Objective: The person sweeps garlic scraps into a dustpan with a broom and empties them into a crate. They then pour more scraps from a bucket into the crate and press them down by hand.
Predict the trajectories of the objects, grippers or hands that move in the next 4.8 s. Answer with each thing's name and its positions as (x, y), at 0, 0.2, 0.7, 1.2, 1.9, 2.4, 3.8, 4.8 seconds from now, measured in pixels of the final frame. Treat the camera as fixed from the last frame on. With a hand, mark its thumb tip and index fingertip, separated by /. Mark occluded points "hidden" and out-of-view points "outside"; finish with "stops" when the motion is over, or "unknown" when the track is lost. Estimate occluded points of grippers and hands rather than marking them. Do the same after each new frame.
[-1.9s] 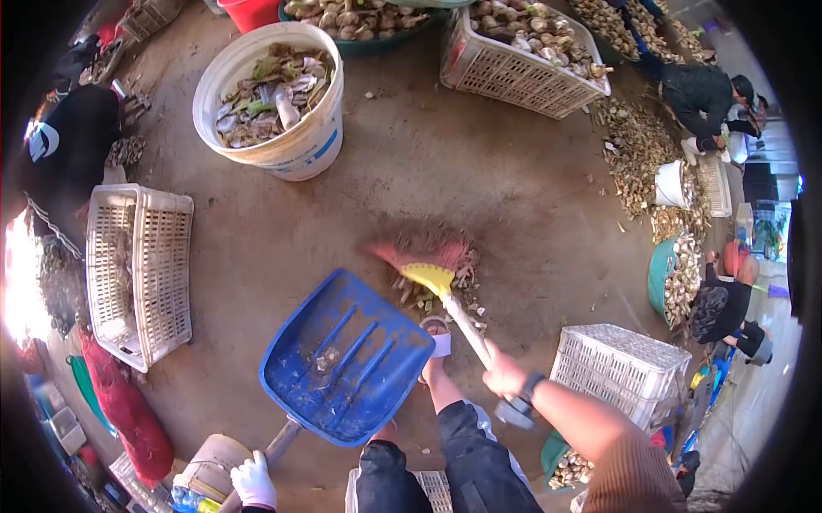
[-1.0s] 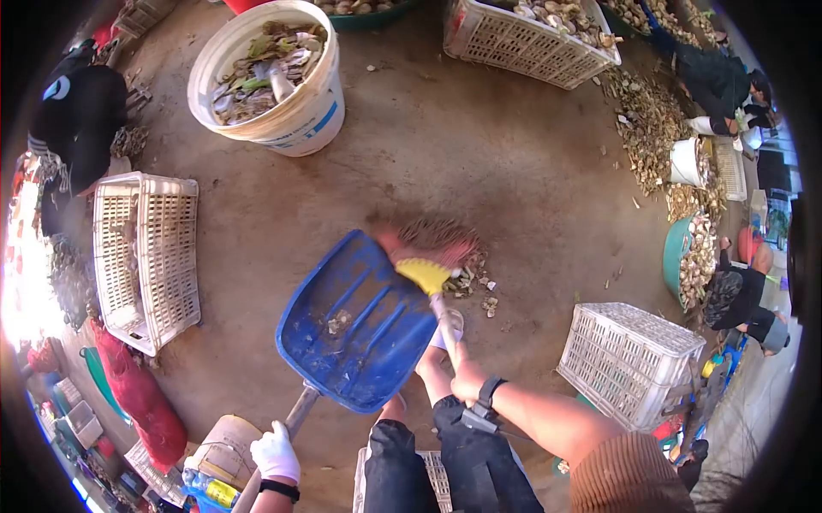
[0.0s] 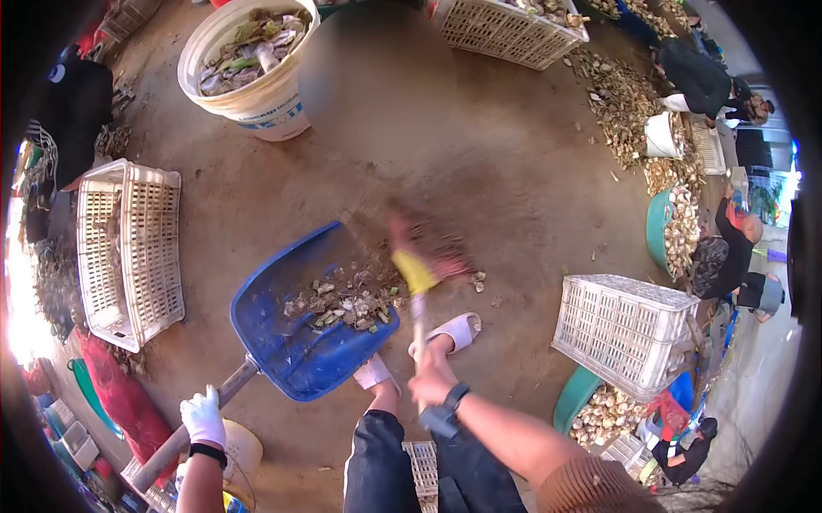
blue dustpan with wooden handle: (312, 314) (303, 328) (320, 342) (327, 367) (305, 392) (307, 404) (307, 416) (365, 435)
red and yellow broom: (414, 268) (340, 312) (343, 200) (366, 357) (364, 360) (303, 387) (283, 423) (348, 452)
left hand: (205, 406)/(207, 389) (217, 418)/(217, 405) (269, 458)/(268, 451) (287, 477)/(284, 470) (250, 479)/(248, 471) (275, 495)/(274, 492) (286, 502)/(285, 499) (422, 511)/(418, 510)
right hand: (412, 381)/(422, 356) (376, 430)/(379, 390) (413, 316)/(405, 274) (486, 436)/(470, 398) (392, 452)/(395, 426) (399, 491)/(396, 450) (346, 503)/(348, 468) (458, 474)/(429, 450)

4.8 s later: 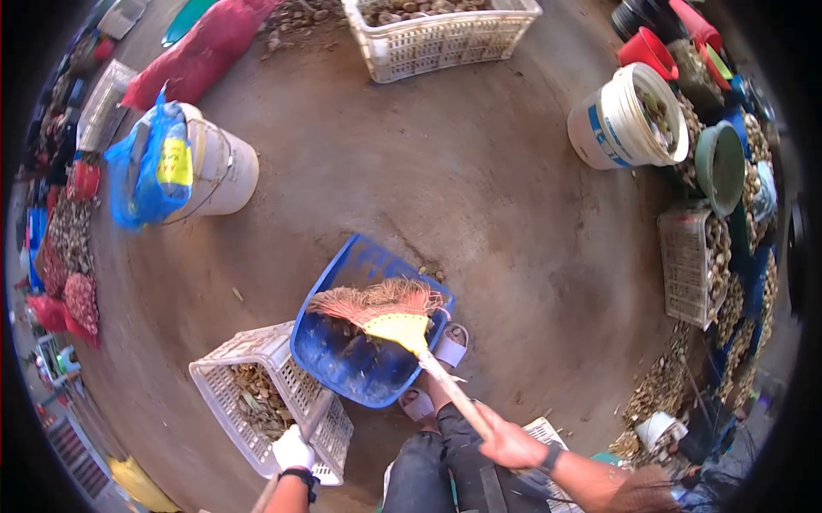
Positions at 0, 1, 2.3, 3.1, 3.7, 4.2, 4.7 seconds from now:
blue dustpan with wooden handle: (365, 331) (394, 366) (280, 489) (278, 506) outside outside (437, 469)
red and yellow broom: (396, 327) (390, 394) (460, 487) (539, 504) outside outside outside
left hand: (303, 442)/(299, 437) (360, 484)/(356, 481) outside unknown
right hand: (483, 445)/(481, 403) (471, 488)/(466, 452) outside outside (547, 512)/(512, 485) outside outside

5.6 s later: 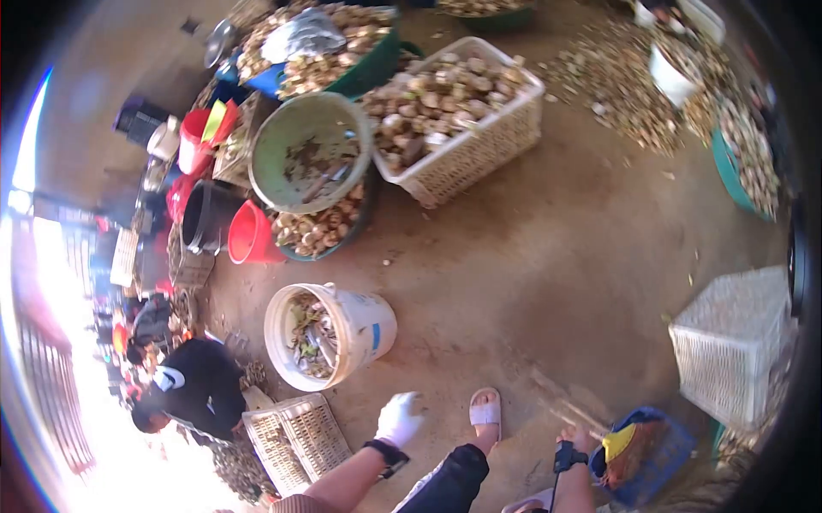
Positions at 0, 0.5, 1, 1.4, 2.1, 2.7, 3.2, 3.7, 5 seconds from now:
white bucket with blue label: (330, 335) (330, 335) (326, 340) (336, 344) (334, 320) outside outside outside hidden
knife with wooden handle: (325, 346) (325, 346) (311, 337) (303, 196) hidden hidden hidden hidden hidden
left hand: (427, 413)/(419, 397) (332, 398)/(325, 399) (289, 374)/(280, 385) (284, 358)/(286, 360) (263, 336)/(270, 326) (363, 493)/(380, 477) unknown
right hand: (578, 419)/(575, 421) (399, 292)/(409, 286) (305, 349)/(306, 328) (286, 223)/(298, 208) (282, 374)/(293, 376) outside unknown

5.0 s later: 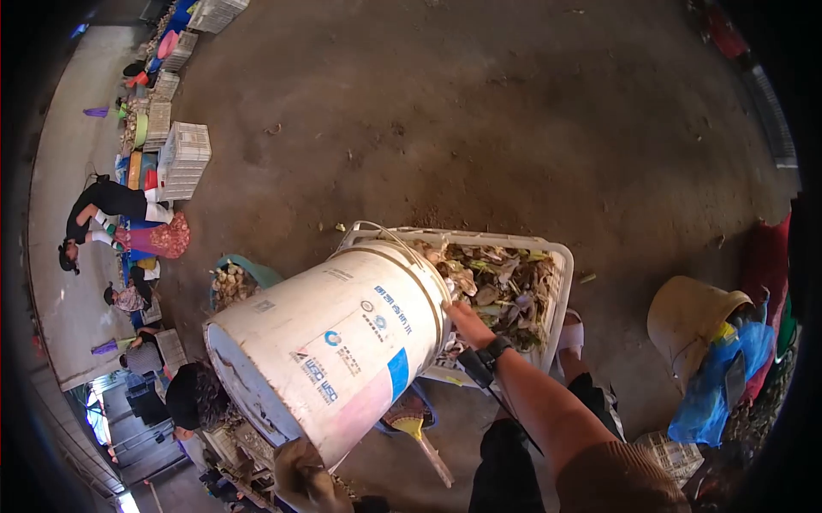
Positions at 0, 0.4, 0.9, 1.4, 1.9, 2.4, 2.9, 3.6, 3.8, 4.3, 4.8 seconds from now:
white bucket with blue label: (331, 349) (329, 367) (313, 354) (306, 349) (313, 359) (317, 358) (315, 358) (317, 380) (347, 375) (425, 288) (466, 247)
left hand: (320, 460)/(301, 439) (305, 458)/(292, 452) (280, 427)/(270, 435) (230, 402)/(225, 391) (275, 420)/(247, 413) (256, 419)/(245, 409) (252, 407)/(239, 401) (319, 426)/(302, 415) (369, 419)/(352, 407) (329, 382)/(310, 375) (374, 378)/(394, 352)
right hand: (445, 303)/(438, 310) (421, 308)/(427, 299) (416, 270)/(409, 258) (405, 313)/(379, 277) (471, 322)/(469, 313) (375, 306)/(365, 293) (415, 313)/(415, 311) (453, 320)/(450, 309) (320, 382)/(317, 323) (403, 300)/(408, 280) (421, 347)/(446, 304)

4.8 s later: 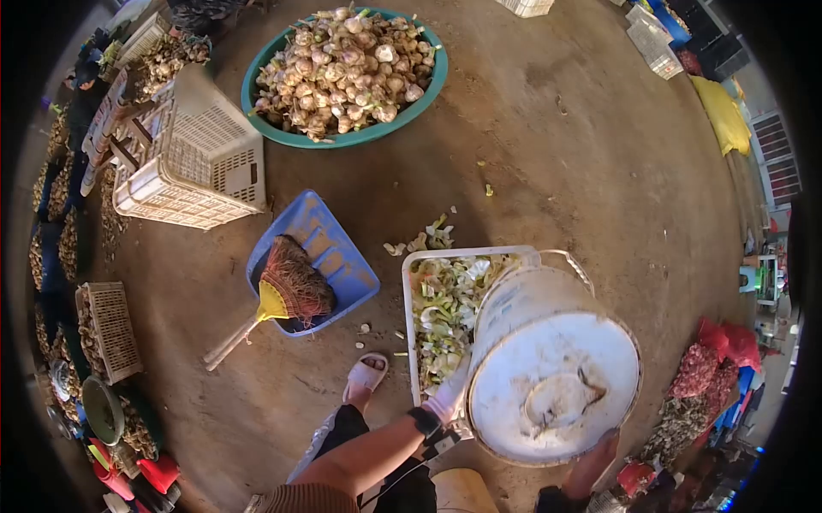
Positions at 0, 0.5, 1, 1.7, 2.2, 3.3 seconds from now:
white bucket with blue label: (550, 366) (567, 378) (361, 391) (254, 442) (260, 423) (260, 423)
left hand: (480, 357)/(495, 357) (509, 505)/(505, 430) outside/(241, 507) (221, 458)/(218, 457) (298, 252)/(309, 250) (426, 211)/(426, 209)
right hand: (612, 434)/(611, 425) (615, 480)/(617, 469) (467, 495)/(465, 492) (281, 425)/(282, 420) (389, 196)/(394, 200) (423, 209)/(426, 212)

